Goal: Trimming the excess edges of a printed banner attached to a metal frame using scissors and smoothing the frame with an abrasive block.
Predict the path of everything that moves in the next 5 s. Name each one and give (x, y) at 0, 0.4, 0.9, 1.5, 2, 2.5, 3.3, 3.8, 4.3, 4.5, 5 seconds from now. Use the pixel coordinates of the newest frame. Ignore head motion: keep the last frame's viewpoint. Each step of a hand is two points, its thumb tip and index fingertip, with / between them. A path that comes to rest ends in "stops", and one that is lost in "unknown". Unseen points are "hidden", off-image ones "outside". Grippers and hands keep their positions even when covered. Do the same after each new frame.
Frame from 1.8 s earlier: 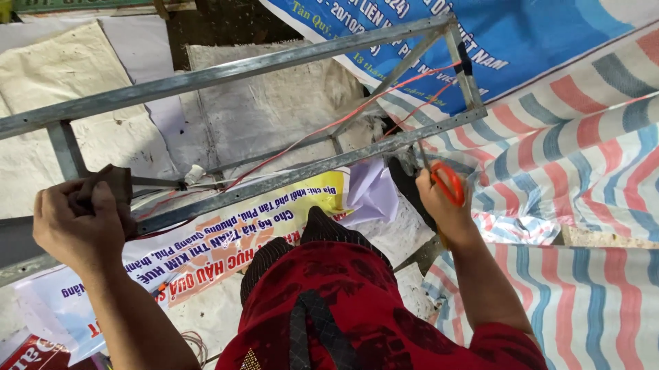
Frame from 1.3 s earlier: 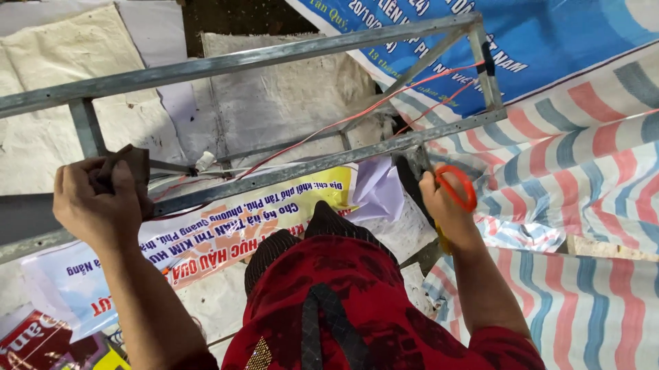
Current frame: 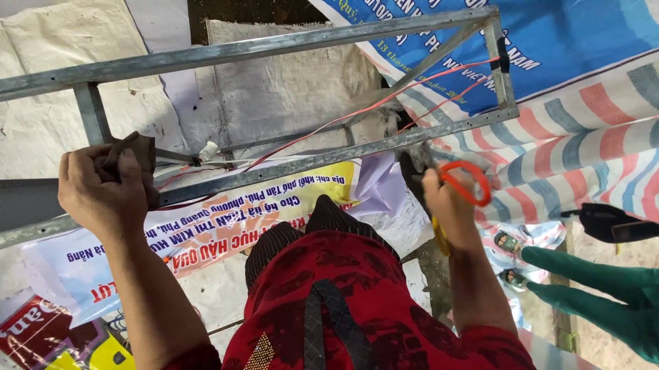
scissors with orange and yellow handles: (451, 187) (452, 184) (450, 182) (444, 191) (456, 185) (473, 173) (482, 169) (432, 193) (434, 185) (420, 189) (425, 184)
right hand: (426, 174)/(424, 192) (430, 169)/(428, 181) (430, 170)/(431, 186) (425, 177)/(424, 191) (442, 170)/(440, 183) (452, 165)/(446, 177) (459, 164)/(454, 171) (416, 179)/(414, 194) (410, 176)/(409, 189) (404, 181)/(403, 193) (408, 174)/(409, 187)

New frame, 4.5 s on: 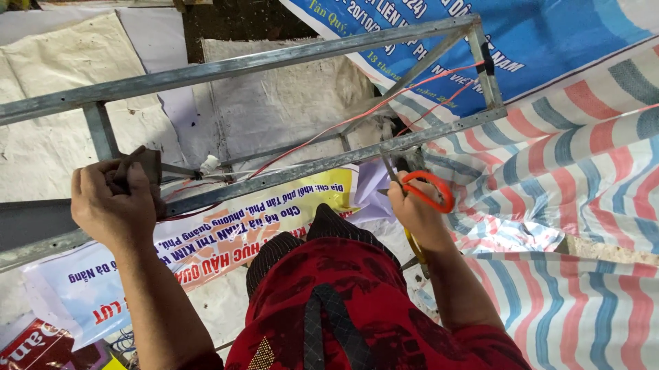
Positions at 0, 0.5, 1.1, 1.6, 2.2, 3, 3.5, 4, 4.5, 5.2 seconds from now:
scissors with orange and yellow handles: (416, 190) (420, 185) (428, 188) (419, 186) (420, 188) (409, 185) (403, 195) (399, 201) (404, 184) (466, 194)
left hand: (131, 172)/(120, 174) (131, 171)/(119, 174) (130, 169)/(117, 175) (132, 169)/(119, 176) (131, 169)/(120, 171) (134, 169)/(120, 174) (134, 172)/(119, 175) (136, 173)/(123, 178) (136, 174)/(125, 179) (132, 176)/(133, 188)
right hand: (399, 183)/(399, 195) (404, 176)/(405, 188) (411, 179)/(400, 181) (402, 179)/(391, 188) (404, 177)/(394, 187) (394, 177)/(387, 186) (405, 186)/(406, 194) (410, 184)/(408, 194) (411, 170)/(419, 179) (452, 179)/(447, 185)

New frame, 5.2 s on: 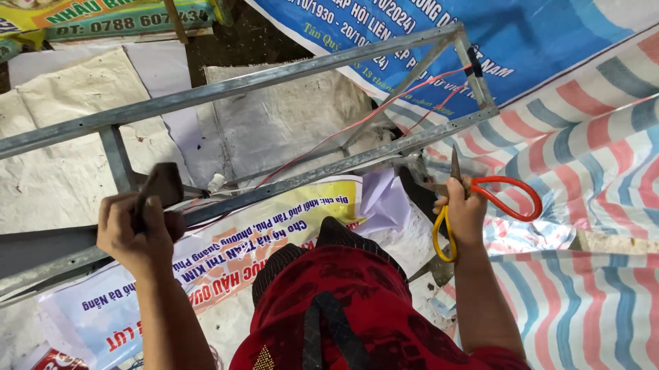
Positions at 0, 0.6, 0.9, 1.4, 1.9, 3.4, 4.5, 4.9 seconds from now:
scissors with orange and yellow handles: (465, 195) (475, 198) (477, 203) (463, 200) (474, 182) (431, 188) (436, 188) (436, 186)
dark brown abrasive pad: (161, 191) (252, 223) (287, 209) (278, 195) (248, 187) (129, 206) stops
left hand: (144, 198)/(145, 209) (240, 227)/(237, 223) (278, 210)/(272, 210) (267, 190)/(264, 193) (244, 183)/(236, 190) (131, 211)/(124, 229) stops
right hand: (451, 181)/(446, 188) (464, 181)/(454, 185) (467, 188)/(459, 193) (454, 186)/(447, 193) (461, 167)/(451, 176) (422, 173)/(410, 189) stops

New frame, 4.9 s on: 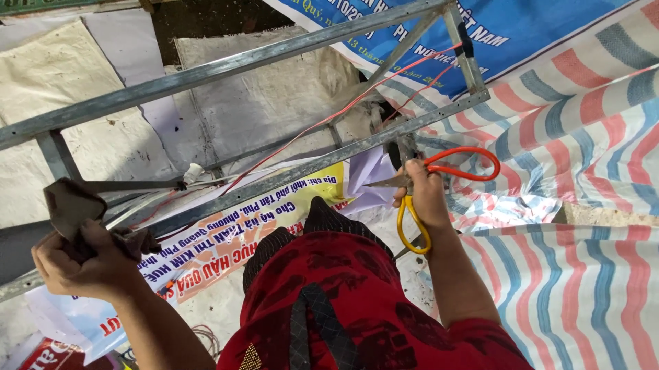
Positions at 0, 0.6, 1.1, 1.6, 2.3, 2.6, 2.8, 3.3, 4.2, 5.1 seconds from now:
scissors with orange and yellow handles: (420, 177) (417, 177) (397, 184) (406, 173) (369, 199) (369, 198) (376, 189) (368, 200) (386, 189) (405, 168)
right hand: (408, 163)/(395, 178) (402, 167)/(391, 179) (388, 170)/(375, 185) (392, 164)/(378, 178) (372, 198)/(379, 161) (379, 191)/(385, 156) (381, 187)/(386, 154) (377, 196)/(381, 165) (392, 191)/(402, 157) (403, 172)/(416, 141)

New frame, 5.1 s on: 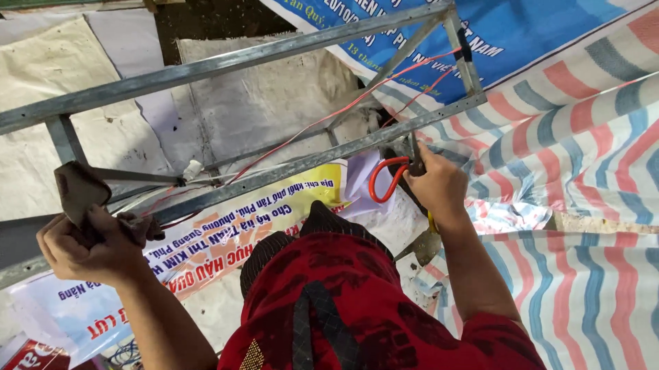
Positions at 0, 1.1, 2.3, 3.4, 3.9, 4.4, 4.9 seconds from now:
scissors with orange and yellow handles: (404, 170) (386, 181) (420, 165) (383, 183) (409, 183) (396, 187) (394, 183)
left hand: (86, 204)/(85, 227) (87, 207)/(83, 219) (88, 204)/(83, 223) (83, 202)/(81, 214) (82, 202)/(80, 216) (84, 205)/(82, 222) (83, 204)/(85, 223)
right hand: (402, 173)/(416, 144) (391, 184)/(402, 155) (417, 162)/(430, 142) (385, 188)/(393, 159) (390, 176)/(375, 170) (383, 175)/(362, 183) (384, 173)/(363, 183)

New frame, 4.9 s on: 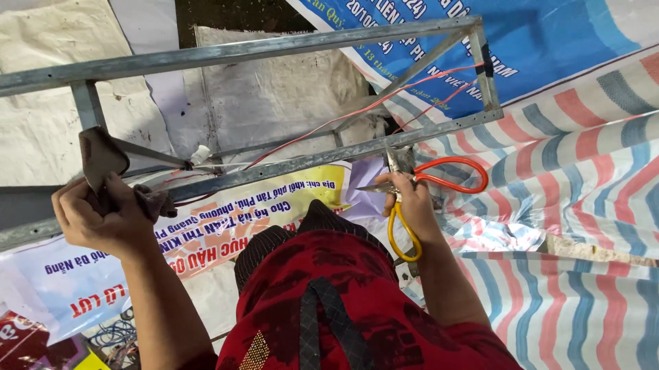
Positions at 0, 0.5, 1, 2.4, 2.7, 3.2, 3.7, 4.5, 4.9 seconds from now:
scissors with orange and yellow handles: (408, 185) (421, 184) (408, 191) (342, 205) (330, 189) (342, 171) (334, 187) (337, 180) (343, 185)
dark brown abrasive pad: (105, 166) (105, 167) (103, 166) outside outside outside stops
long metal frame with red wire: (274, 111) (274, 111) (273, 112) (210, 110) (194, 109) (188, 102) stops
left hand: (101, 171)/(100, 191) (104, 173)/(100, 195) (105, 173)/(99, 193) outside outside outside stops
right hand: (398, 174)/(376, 182) (411, 169)/(386, 176) (401, 178)/(380, 187) (336, 189)/(345, 187) (339, 190)/(353, 186) (348, 179)/(370, 182) (358, 181)/(366, 187) (348, 188)/(369, 187) (367, 187)/(378, 193)

